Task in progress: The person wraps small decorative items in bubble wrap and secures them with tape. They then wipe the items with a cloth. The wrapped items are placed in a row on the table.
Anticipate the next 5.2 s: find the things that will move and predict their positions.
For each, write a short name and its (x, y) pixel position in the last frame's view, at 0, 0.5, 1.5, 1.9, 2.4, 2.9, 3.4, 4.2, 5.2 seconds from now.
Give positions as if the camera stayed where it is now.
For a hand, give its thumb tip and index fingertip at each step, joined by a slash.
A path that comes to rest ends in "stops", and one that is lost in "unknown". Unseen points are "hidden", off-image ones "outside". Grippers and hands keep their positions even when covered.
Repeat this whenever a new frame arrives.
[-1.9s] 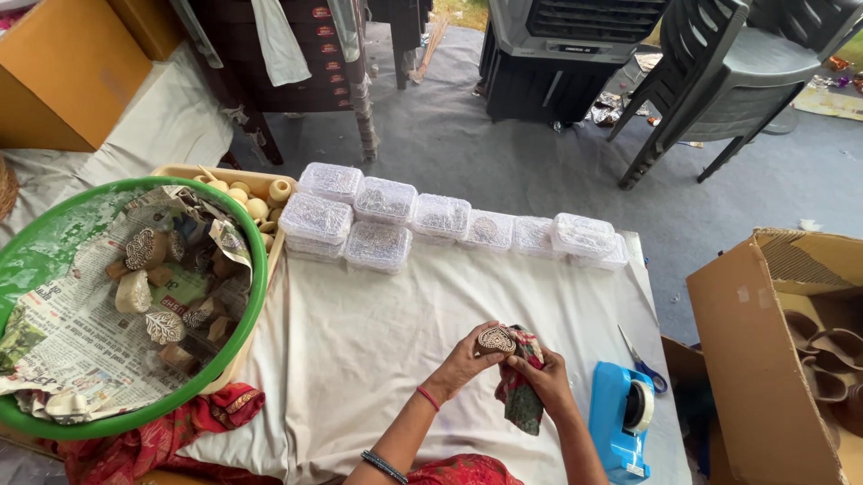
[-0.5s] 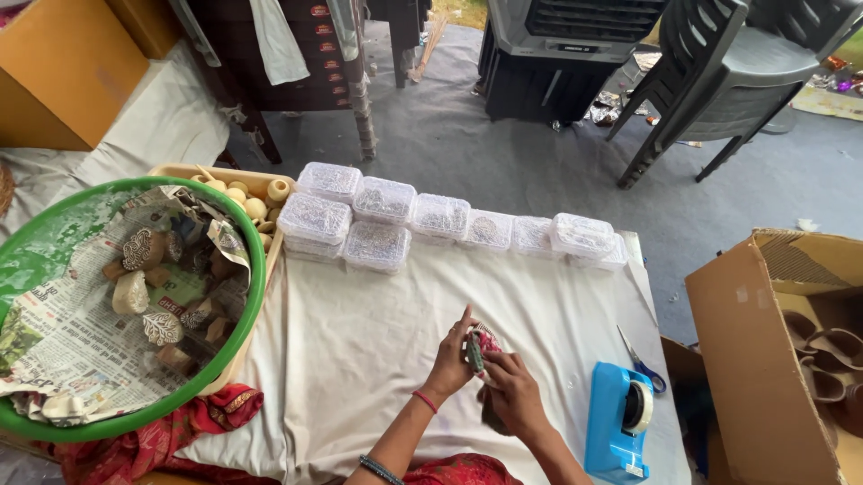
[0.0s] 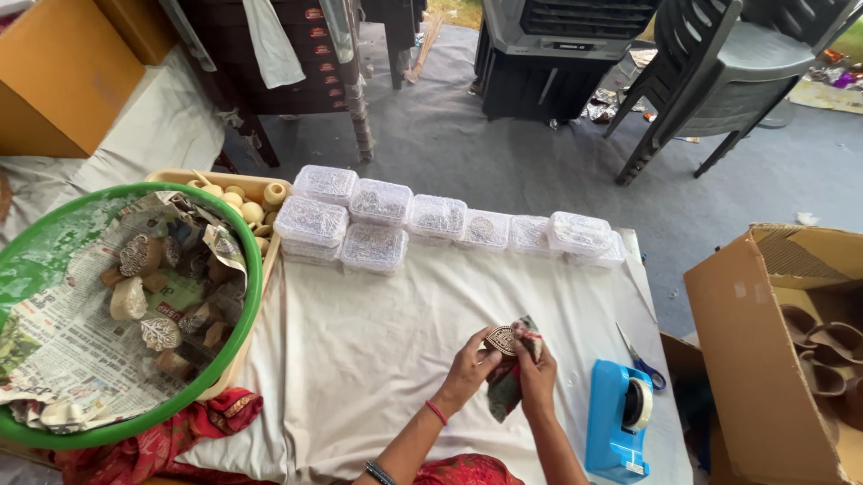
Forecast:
red and green patterned cloth: (510, 377) (507, 385) (522, 380) (491, 398) (502, 377) (509, 362) (522, 373) (510, 377) (515, 345)
teardrop-shaped carved wooden block: (500, 339) (491, 342) (484, 336) (491, 342) (491, 345) (482, 342) (471, 349) stops
left hand: (500, 357)/(490, 326) (480, 345)/(475, 337) (478, 336)/(475, 319) (493, 350)/(490, 332) (500, 355)/(493, 341) (485, 352)/(477, 337) (475, 346)/(470, 343) (456, 330)/(475, 326) (460, 332)/(479, 325)
right hand: (516, 343)/(514, 332) (496, 359)/(507, 355) (529, 364)/(526, 354) (498, 358)/(498, 354) (513, 346)/(509, 342) (506, 362)/(505, 340) (521, 356)/(519, 341) (516, 352)/(517, 335) (514, 348)/(524, 327)

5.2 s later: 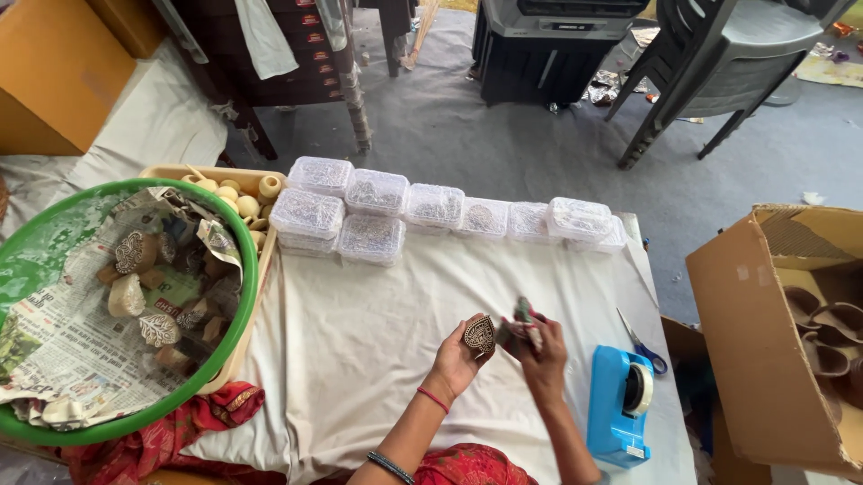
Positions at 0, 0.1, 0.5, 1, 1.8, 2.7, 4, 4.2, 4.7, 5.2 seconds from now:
red and green patterned cloth: (518, 333) (506, 318) (496, 317) (523, 344) (491, 361) (482, 359) (505, 359) (501, 357) (496, 352) (497, 359)
left hand: (463, 320)/(482, 314) (465, 320)/(483, 313) (462, 321)/(477, 311) (448, 315)/(467, 307) (450, 316)/(469, 306) (456, 319)/(469, 311) (468, 327)/(483, 324) (467, 324)/(478, 319) (461, 321)/(475, 316) (456, 315)/(465, 310)
right hand: (517, 336)/(527, 316) (498, 338)/(508, 315) (496, 343)/(498, 317) (523, 351)/(531, 335) (492, 359)/(496, 343) (477, 368)/(484, 349) (505, 348)/(506, 338) (497, 353)/(502, 346) (495, 363)/(503, 345) (500, 364)/(505, 349)

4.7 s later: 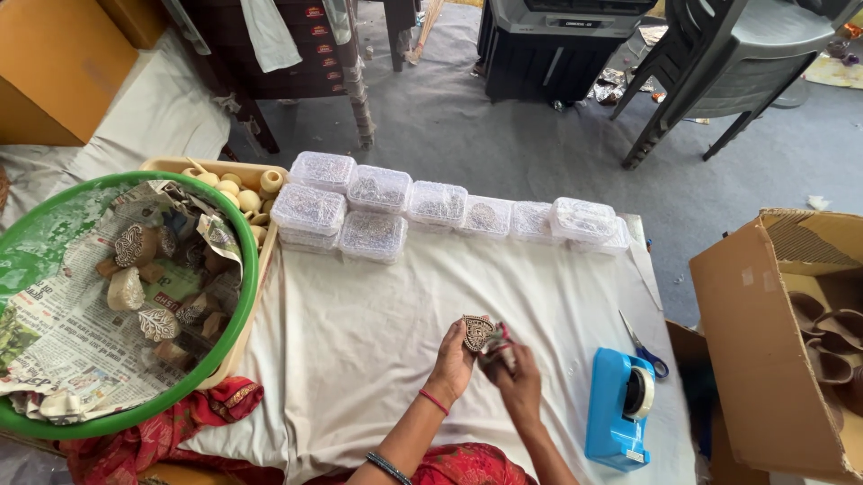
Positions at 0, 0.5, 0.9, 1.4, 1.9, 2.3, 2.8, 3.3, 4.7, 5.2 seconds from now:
red and green patterned cloth: (496, 352) (497, 358) (507, 324) (492, 326) (481, 337) (480, 337) (503, 354) (508, 364) (508, 359) (512, 367)
teardrop-shaped carved wooden block: (476, 333) (472, 326) (479, 338) (478, 336) (474, 329) (472, 329) (481, 332) (474, 334) (493, 332) (498, 337)
left hand: (461, 320)/(476, 316) (457, 314)/(466, 309) (462, 318)/(482, 312) (466, 319)/(485, 313) (462, 317)/(477, 310) (460, 316)/(476, 309) (470, 318)/(481, 316) (459, 322)/(467, 315) (494, 345)/(478, 313) (494, 343)/(484, 327)
right hand: (495, 362)/(503, 344) (501, 363)/(506, 349) (502, 340)/(510, 322) (493, 345)/(492, 330) (484, 360)/(482, 346) (483, 362)/(481, 348) (502, 351)/(505, 340) (513, 358)/(516, 347) (494, 358)/(508, 347) (502, 356)/(510, 350)

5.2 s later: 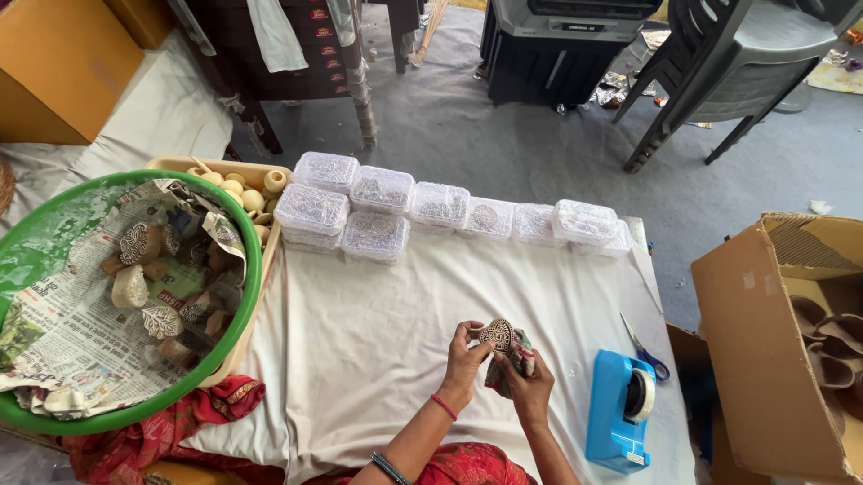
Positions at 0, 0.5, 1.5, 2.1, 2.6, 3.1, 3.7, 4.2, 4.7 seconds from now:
red and green patterned cloth: (510, 365) (504, 365) (508, 363) (513, 365) (509, 368) (501, 368) (518, 346) (568, 375) (575, 380)
left hand: (492, 341)/(483, 326) (496, 347)/(492, 317) (487, 332)/(486, 332) (486, 329)/(490, 335) (489, 334)/(490, 332) (480, 329)/(480, 327) stops
right hand: (500, 355)/(509, 349) (494, 358)/(506, 342) (490, 362)/(508, 350) (500, 359)/(516, 354) (502, 356)/(514, 350) (498, 372)/(502, 354) (510, 362)/(516, 341) (558, 373)/(579, 355) (486, 357)/(504, 321)

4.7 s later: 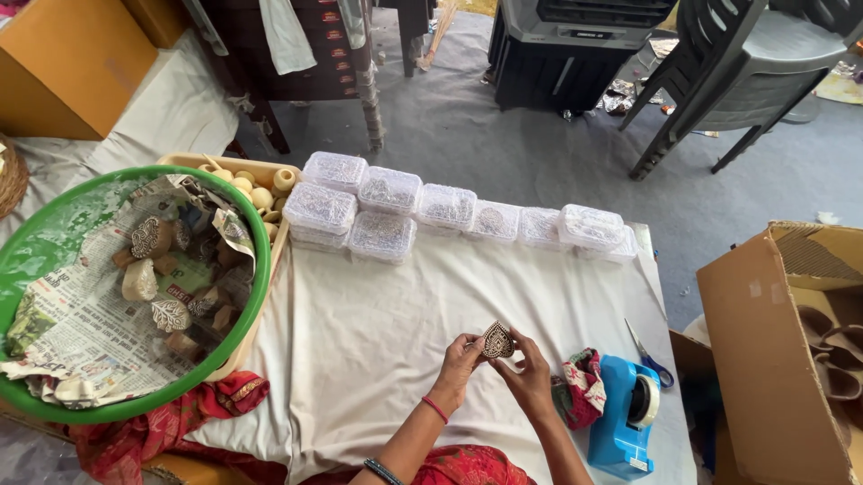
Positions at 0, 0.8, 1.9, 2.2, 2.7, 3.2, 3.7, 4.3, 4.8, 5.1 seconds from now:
teardrop-shaped carved wooden block: (498, 341) (503, 319) (499, 309) stops
flower-shaped carved wooden block: (225, 318) (225, 318) (225, 318) (225, 318) (225, 318) (225, 318) (225, 318) (226, 310) (254, 271) (390, 290)
left hand: (481, 339)/(484, 340) (428, 365)/(433, 368) (422, 370)/(430, 373) (416, 372)/(424, 375) (379, 374)/(381, 363) (239, 288)/(236, 271) (205, 311)/(192, 290) (242, 322)/(245, 309) (271, 273)/(295, 251) (385, 287)/(415, 277)
right hand: (491, 361)/(510, 326) (504, 333)/(517, 311) (479, 434)/(480, 416) (493, 375)/(506, 350) (515, 368)/(525, 351) (515, 372)/(523, 355) (525, 362)/(532, 351) (523, 359)/(530, 348) (523, 371)/(522, 355) (522, 384)/(532, 366)

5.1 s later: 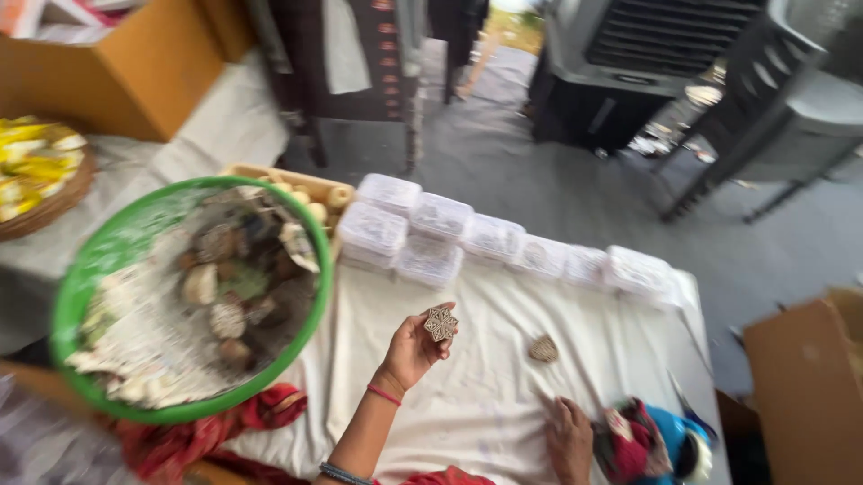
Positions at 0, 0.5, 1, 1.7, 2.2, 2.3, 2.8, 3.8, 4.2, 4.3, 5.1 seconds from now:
red and green patterned cloth: (628, 439) (610, 397) (545, 357) (497, 333) (495, 335) (498, 335) (492, 361) (502, 368) (525, 367) (512, 368) (521, 367)
flower-shaped carved wooden block: (440, 323) (477, 345) (490, 350) (483, 344) (480, 341) (484, 345) (491, 343) (501, 340) (508, 337) (505, 331) (509, 338)
left hand: (422, 314)/(451, 304) (462, 331)/(483, 341) (476, 324)/(501, 354) (474, 323)/(493, 339) (475, 317)/(492, 333) (476, 319)/(495, 336) (482, 321)/(493, 345) (490, 337)/(503, 338) (502, 342)/(505, 318) (501, 340)/(504, 318) (502, 353)/(499, 312)
right hand: (547, 415)/(557, 396) (591, 429)/(606, 390) (537, 374)/(550, 350) (497, 350)/(506, 331) (489, 358)/(497, 337) (502, 351)/(509, 330) (501, 350)/(508, 335) (516, 348)/(516, 338) (548, 337)/(542, 331) (530, 341)/(532, 330) (527, 346)/(531, 334)

